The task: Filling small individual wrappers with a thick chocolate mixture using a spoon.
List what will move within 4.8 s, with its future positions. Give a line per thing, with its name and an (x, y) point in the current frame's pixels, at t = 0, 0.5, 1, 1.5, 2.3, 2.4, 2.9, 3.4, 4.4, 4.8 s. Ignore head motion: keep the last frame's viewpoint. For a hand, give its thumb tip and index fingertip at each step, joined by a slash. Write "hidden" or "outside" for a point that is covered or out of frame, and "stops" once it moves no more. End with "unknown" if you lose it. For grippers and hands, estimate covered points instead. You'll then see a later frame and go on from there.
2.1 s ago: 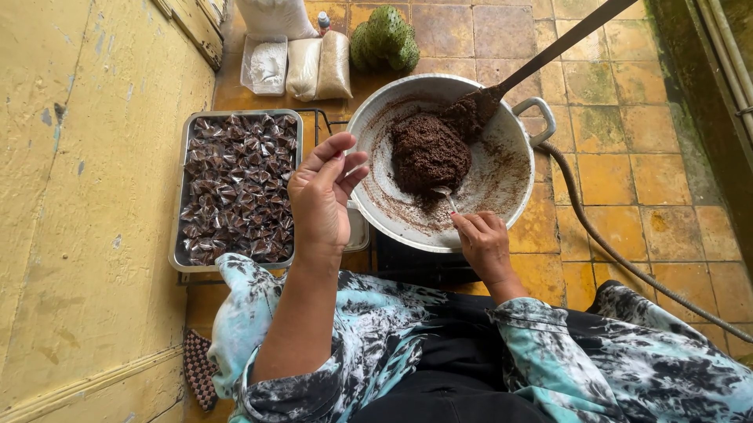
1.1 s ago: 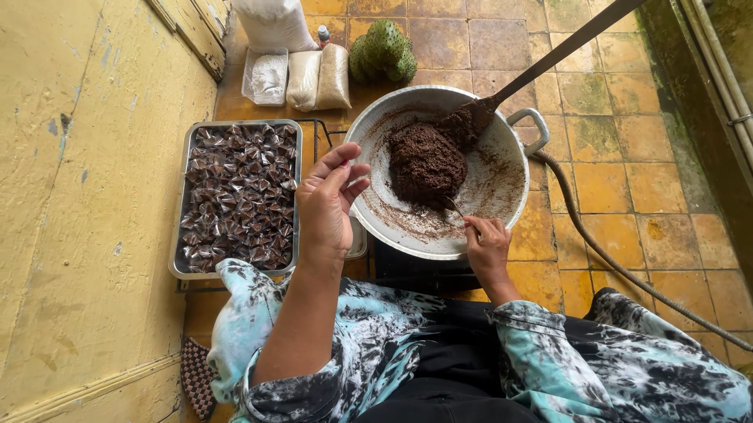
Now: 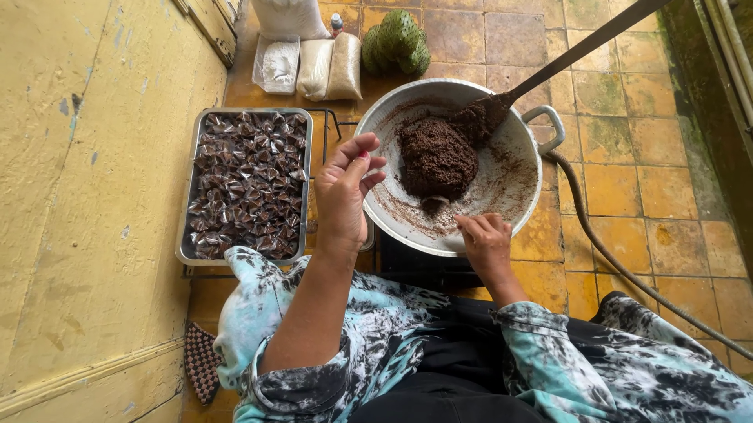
metal spoon: (447, 215) (443, 219) (445, 221) (456, 217) (476, 197) (471, 194) (460, 197) (462, 198) (475, 201) (494, 187)
small clear plastic wrapper: (374, 155) (384, 155) (400, 158) (403, 157) (438, 190) (430, 185) (413, 187) (412, 182) (420, 190) (427, 191)
left hand: (366, 157)/(371, 138) (374, 159)/(378, 137) (388, 168)/(390, 143) (392, 168)/(396, 144) (425, 201)/(424, 170) (421, 198)/(415, 167) (414, 193)/(403, 165) (409, 193)/(397, 164) (414, 206)/(409, 166) (413, 204)/(411, 166)
right hand: (461, 226)/(458, 219) (458, 236)/(455, 229) (458, 233)/(455, 228) (474, 229)/(470, 225) (508, 235)/(504, 216) (503, 239)/(501, 222) (481, 241)/(481, 222) (485, 237)/(487, 220) (507, 229)/(510, 218) (520, 221)/(519, 205)

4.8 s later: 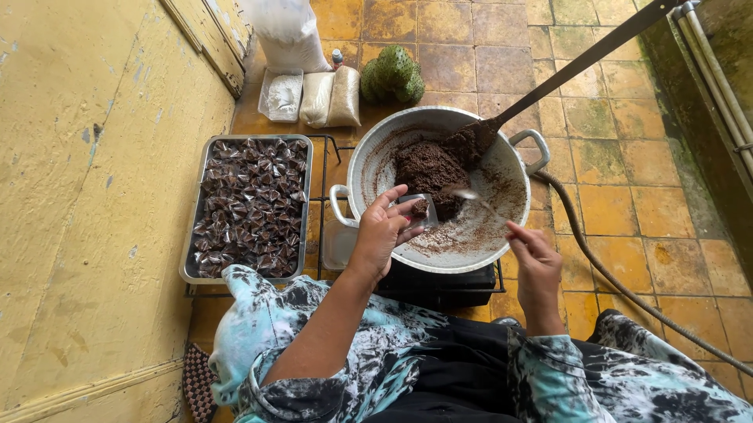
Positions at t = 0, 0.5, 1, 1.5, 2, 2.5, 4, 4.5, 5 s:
metal spoon: (485, 206) (527, 244) stops
small clear plastic wrapper: (420, 210) (448, 249) (452, 249) (445, 253) (457, 239) (461, 243) (472, 255) (482, 273) (487, 280)
left hand: (407, 222)/(405, 187) (434, 239)/(443, 224) (437, 254)/(443, 223) (433, 245)/(436, 223) (446, 252)/(455, 217) (455, 243)/(457, 225) (462, 254)/(470, 239) (469, 269)/(480, 256) (479, 280)/(489, 263)
right hand: (510, 239)/(509, 223) (489, 239)/(480, 230) (465, 257)/(464, 241) (464, 258)/(455, 241) (477, 246)/(467, 228) (468, 262)/(479, 255) (486, 262)/(485, 236) (511, 277)/(474, 233) (516, 277)/(482, 224)

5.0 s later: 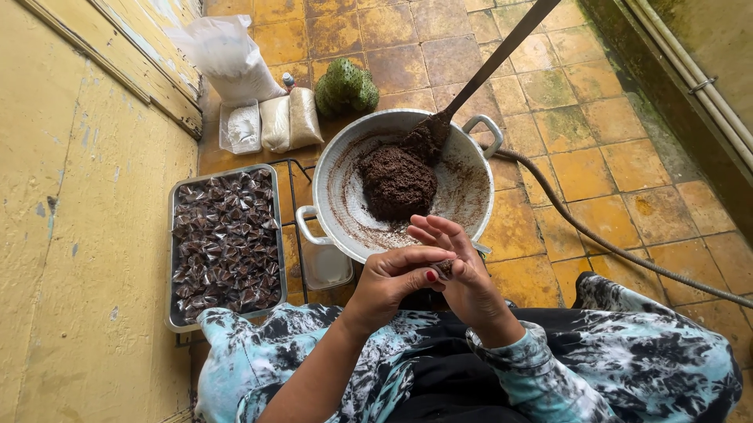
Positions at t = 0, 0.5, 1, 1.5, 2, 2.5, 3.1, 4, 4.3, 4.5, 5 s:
small clear plastic wrapper: (442, 270) (431, 254) (424, 249) (429, 263) (433, 256) (423, 248) (425, 250) (429, 253) (427, 248) (429, 248) (434, 253)
left hand: (435, 272)/(442, 253) (429, 256)/(431, 236) (413, 243)/(422, 233) (421, 249)/(425, 245) (422, 249)/(426, 247) (412, 239)/(417, 231) (415, 243)/(423, 235) (422, 248)/(426, 240) (419, 246)/(423, 237) (420, 247)/(424, 238) (427, 252)/(429, 240)
right hand: (463, 263)/(431, 216) (440, 251)/(454, 229) (438, 250)/(436, 248) (442, 248)/(441, 254) (446, 241)/(443, 250) (429, 259)/(425, 236) (435, 258)/(432, 240) (442, 254)/(438, 244) (430, 258)/(433, 239) (434, 255)/(435, 238) (443, 249)/(439, 242)

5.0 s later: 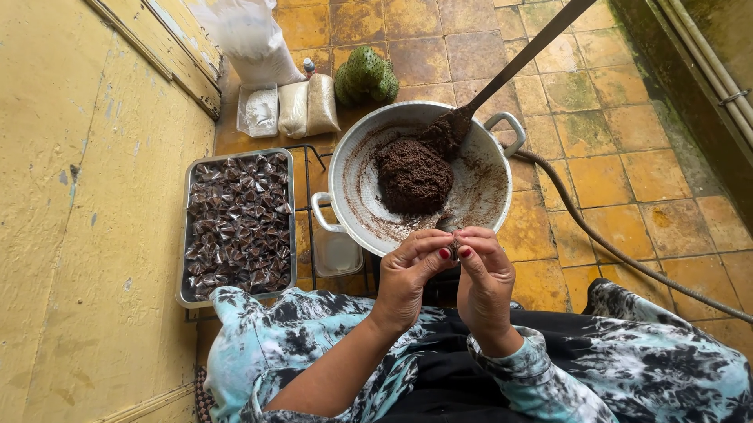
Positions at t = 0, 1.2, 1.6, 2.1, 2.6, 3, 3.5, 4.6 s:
small clear plastic wrapper: (454, 249) (452, 252) (454, 253) (454, 255) (454, 257) (453, 258) (436, 258) hidden
left hand: (447, 248)/(449, 236) (447, 253)/(448, 238) (449, 256)/(450, 243) (448, 258)/(446, 240) (449, 259)/(449, 245) (448, 260)/(449, 249) (432, 259)/(429, 248) (355, 281)/(352, 268)
right hand: (464, 246)/(460, 239) (460, 251)/(457, 246) (462, 251)/(459, 248) (465, 253)/(462, 250) (463, 256)/(458, 251) (460, 258)/(457, 255) (444, 257)/(443, 254) (264, 247)/(268, 232)

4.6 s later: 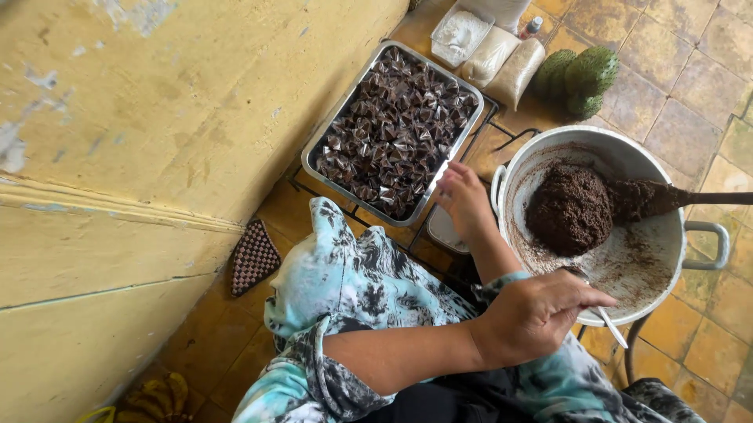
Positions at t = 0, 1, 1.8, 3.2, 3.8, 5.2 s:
metal spoon: (600, 310) (600, 310) (600, 310) (591, 262) (567, 261) (576, 260)
small clear plastic wrapper: hidden hidden (530, 226) (580, 157) (577, 162) (595, 181)
left hand: (582, 304)/(611, 298) (596, 346)/(600, 342) (549, 222)/(553, 197) (572, 157)/(578, 135) (565, 162)/(582, 148) (583, 179)/(601, 168)
right hand: (442, 181)/(444, 167) (449, 219)/(452, 216) (512, 243)/(509, 250) (587, 284)/(586, 273) (568, 279)/(568, 271) (579, 283)/(581, 275)

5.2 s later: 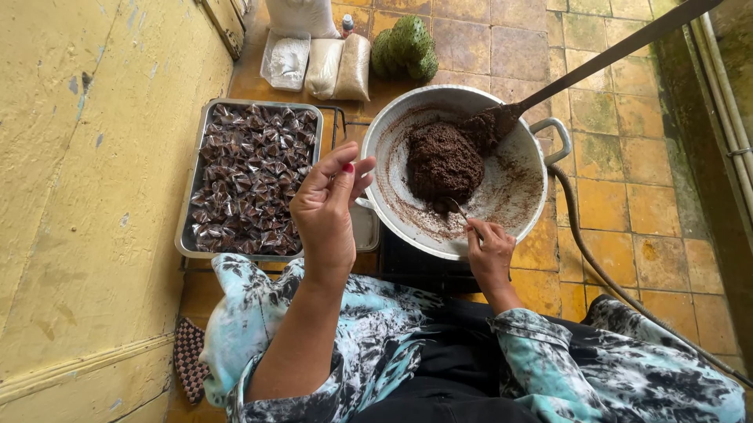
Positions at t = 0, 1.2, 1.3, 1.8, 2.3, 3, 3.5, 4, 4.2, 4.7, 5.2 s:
metal spoon: (458, 210) (493, 195) (482, 199) (455, 207) (461, 213) (471, 215) (473, 212) (482, 212) (494, 210) (467, 232) (483, 228)
small clear plastic wrapper: (358, 165) (422, 189) (425, 196) (413, 197) (417, 197) (426, 209) (426, 205) (426, 199) (425, 199) (431, 204) (447, 233)
left hand: (348, 168)/(355, 153) (415, 211)/(412, 178) (422, 214)/(416, 177) (416, 211)/(405, 177) (412, 208)/(401, 178) (425, 219)/(411, 182) (423, 217)/(406, 180) (421, 210)/(403, 179) (414, 213)/(400, 180) (416, 210)/(408, 187) (435, 232)/(430, 211)
right hand: (469, 228)/(467, 222) (534, 234)/(524, 218) (518, 238)/(512, 220) (475, 258)/(475, 238) (478, 254)/(480, 236) (495, 253)/(496, 234) (498, 251)/(497, 233) (507, 248)/(505, 230) (510, 238)/(513, 220) (476, 252)/(477, 241) (482, 242)/(462, 234)

